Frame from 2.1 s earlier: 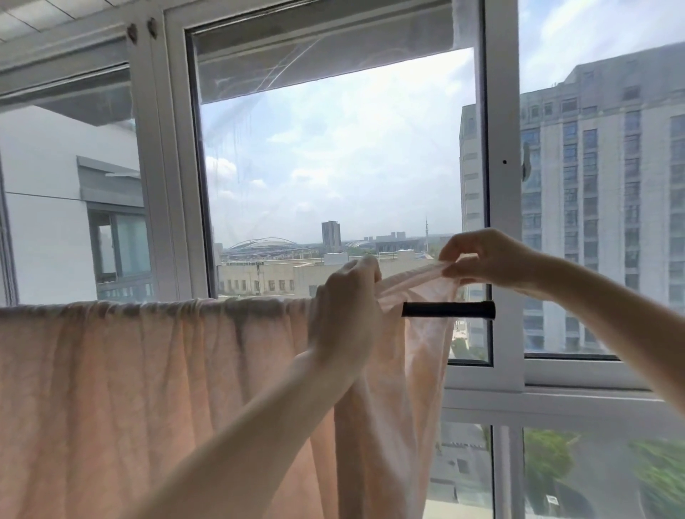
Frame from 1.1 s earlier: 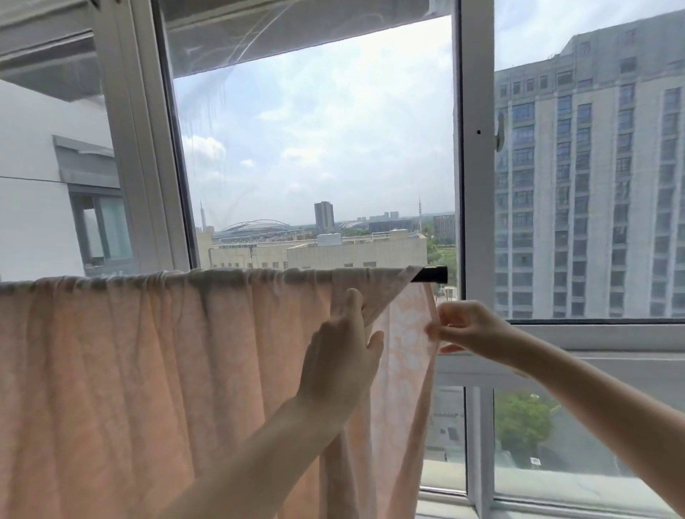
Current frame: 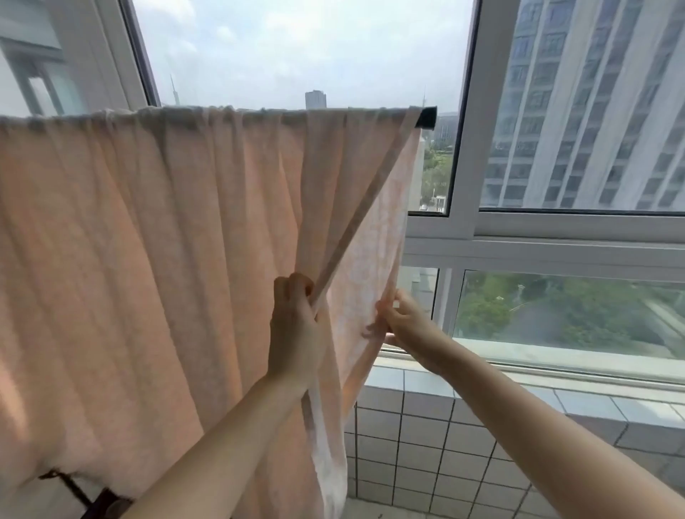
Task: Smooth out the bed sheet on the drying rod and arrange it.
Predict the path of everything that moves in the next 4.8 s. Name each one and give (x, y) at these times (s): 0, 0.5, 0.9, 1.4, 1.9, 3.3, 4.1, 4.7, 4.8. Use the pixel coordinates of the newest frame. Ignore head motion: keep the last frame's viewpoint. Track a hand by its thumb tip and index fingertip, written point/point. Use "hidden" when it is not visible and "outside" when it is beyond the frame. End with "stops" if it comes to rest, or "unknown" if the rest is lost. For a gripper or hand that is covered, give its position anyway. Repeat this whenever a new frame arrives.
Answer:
peach patterned bed sheet: (182, 300) (192, 285) (199, 279) (204, 286) (213, 286) (197, 284) (187, 305) (188, 305) (182, 304)
left hand: (319, 298)/(316, 288) (312, 326)/(307, 328) (295, 386)/(293, 388) (290, 400)/(298, 388) (334, 434)/(341, 437) (185, 346)/(159, 328) (182, 403)/(173, 419) (177, 417)/(175, 427) (179, 405)/(172, 413)
right hand: (378, 298)/(372, 301) (376, 359)/(367, 368) (407, 290)/(421, 308) (381, 369)/(378, 382) (392, 364)/(409, 337) (280, 349)/(304, 370) (355, 381)/(364, 386) (348, 406)/(371, 404) (347, 389)/(370, 389)

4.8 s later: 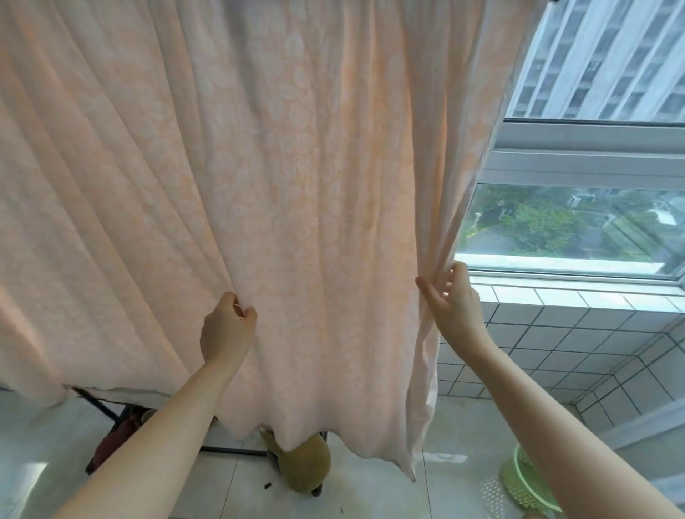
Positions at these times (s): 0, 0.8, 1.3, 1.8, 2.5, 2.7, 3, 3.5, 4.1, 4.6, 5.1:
peach patterned bed sheet: (246, 209) (238, 216) (232, 189) (257, 163) (278, 156) (274, 151) (281, 153) (264, 148) (251, 144) (258, 151) (244, 150)
left hand: (249, 306)/(244, 313) (231, 209)/(224, 220) (189, 77)/(183, 94) outside outside outside outside outside outside outside outside
right hand: (419, 278)/(437, 277) (445, 195)/(451, 193) (488, 83)/(480, 98) outside outside outside outside outside outside outside outside

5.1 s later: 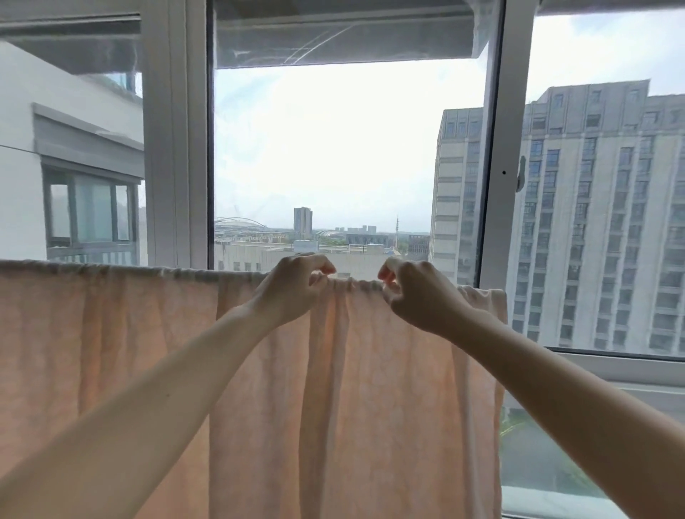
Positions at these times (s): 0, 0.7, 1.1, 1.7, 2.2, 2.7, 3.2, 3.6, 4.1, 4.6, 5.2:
peach patterned bed sheet: (257, 407) (209, 380) (208, 385) (222, 376) (222, 376) (199, 384) (191, 390) (202, 385) (182, 389) (138, 375) (78, 361)
left hand: (327, 273)/(333, 269) (249, 268)/(256, 269) (268, 236)/(274, 240) (278, 263)/(280, 267) (282, 271)/(287, 267) (193, 274)/(196, 269) (238, 271)/(243, 270) (187, 274)/(194, 263) (216, 278)/(221, 274) (121, 267)/(132, 263) (84, 262)/(90, 264)
right hand: (385, 285)/(382, 278) (307, 285)/(309, 272) (339, 259)/(338, 255) (330, 273)/(330, 272) (317, 278)/(313, 264) (244, 267)/(248, 270) (270, 254)/(265, 260) (265, 275)/(267, 272) (255, 276)/(256, 271) (182, 275)/(191, 263) (145, 270)/(147, 273)

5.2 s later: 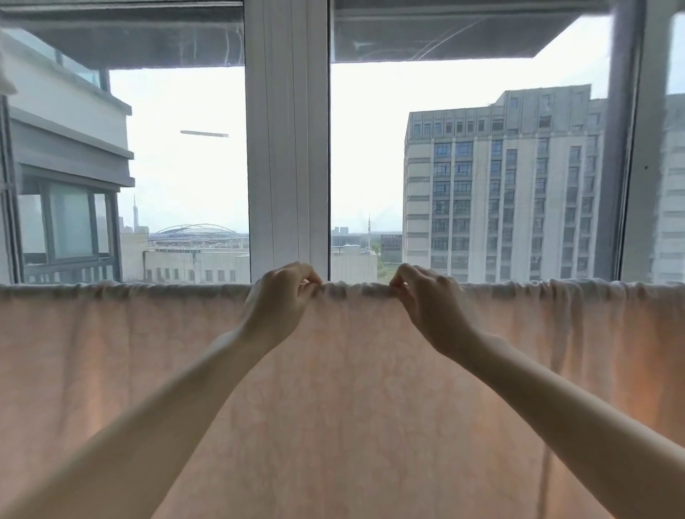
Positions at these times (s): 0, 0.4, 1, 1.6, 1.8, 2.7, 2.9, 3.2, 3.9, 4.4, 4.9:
peach patterned bed sheet: (342, 401) (342, 405) (341, 409) (346, 411) (358, 406) (259, 384) (216, 383) (174, 384) (162, 395) (176, 396) (182, 392)
left hand: (314, 281)/(320, 284) (330, 272)/(332, 276) (276, 281)/(279, 276) (303, 269)/(303, 277) (317, 284)/(316, 290) (221, 286)/(223, 280) (171, 284)/(178, 273) (127, 290)/(133, 283) (134, 279)/(138, 278) (157, 303)/(160, 305) (164, 306)/(167, 301)
right hand: (391, 287)/(394, 290) (430, 271)/(430, 276) (377, 282)/(376, 265) (418, 261)/(417, 269) (435, 272)/(434, 278) (294, 290)/(296, 279) (243, 286)/(248, 272) (217, 290)/(224, 290) (243, 271)/(241, 277) (263, 299)/(262, 305) (236, 299)/(241, 292)

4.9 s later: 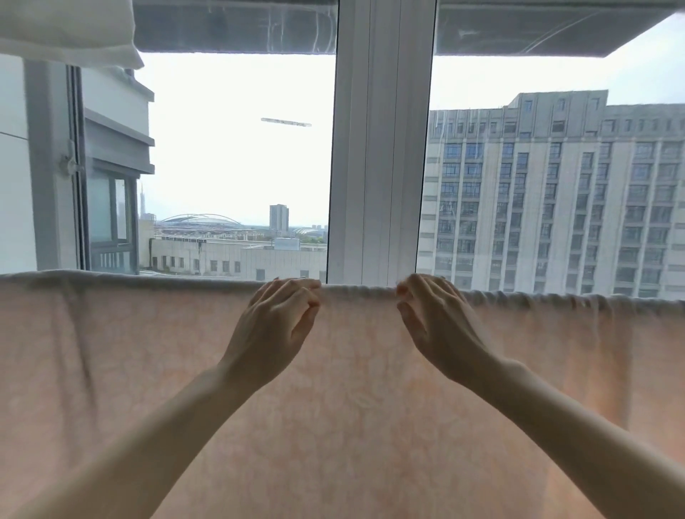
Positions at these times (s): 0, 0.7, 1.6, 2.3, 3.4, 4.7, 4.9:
peach patterned bed sheet: (348, 407) (329, 399) (254, 400) (138, 403) (128, 401) (74, 391) (50, 390)
left hand: (312, 308)/(316, 304) (278, 284)/(279, 282) (211, 282)/(221, 275) (126, 275)/(129, 275) (109, 280)/(120, 282) outside outside
right hand: (398, 305)/(401, 298) (387, 271)/(387, 278) (293, 307)/(298, 293) (210, 280)/(210, 288) (161, 287)/(175, 283) (32, 290)/(45, 265) (22, 274)/(40, 276)

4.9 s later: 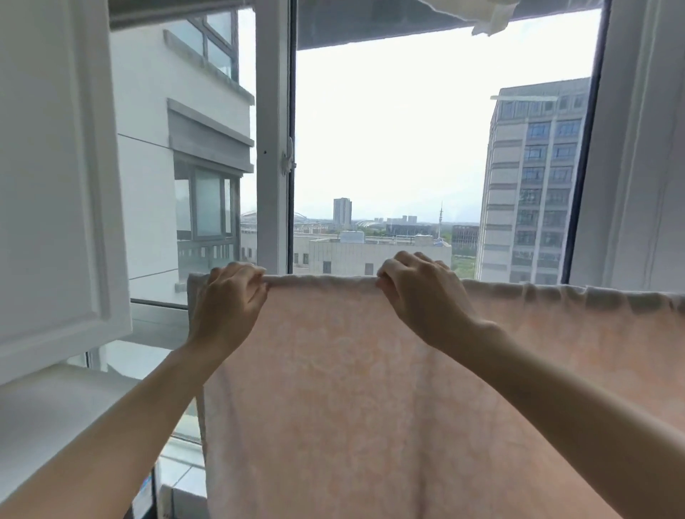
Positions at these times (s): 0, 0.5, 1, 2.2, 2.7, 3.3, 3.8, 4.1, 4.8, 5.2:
peach patterned bed sheet: (417, 407) (357, 403) (346, 400) (340, 398) (343, 397) (327, 388) (338, 385) (321, 381) (255, 374) (225, 394)
left hand: (262, 283)/(260, 274) (267, 275)/(270, 275) (208, 284)/(198, 292) (208, 299)/(215, 301) (235, 280)/(239, 291) (227, 293)/(226, 301) (234, 289)/(234, 293) (224, 277)/(224, 282) (95, 284)/(101, 296) (31, 351)/(46, 363)
right hand: (379, 276)/(384, 278) (308, 271)/(314, 277) (306, 275)/(313, 281) (299, 265)/(308, 277) (289, 269)/(297, 275) (246, 270)/(260, 280) (290, 270)/(302, 279) (255, 266)/(273, 280) (197, 266)/(208, 277) (161, 264)/(179, 271)

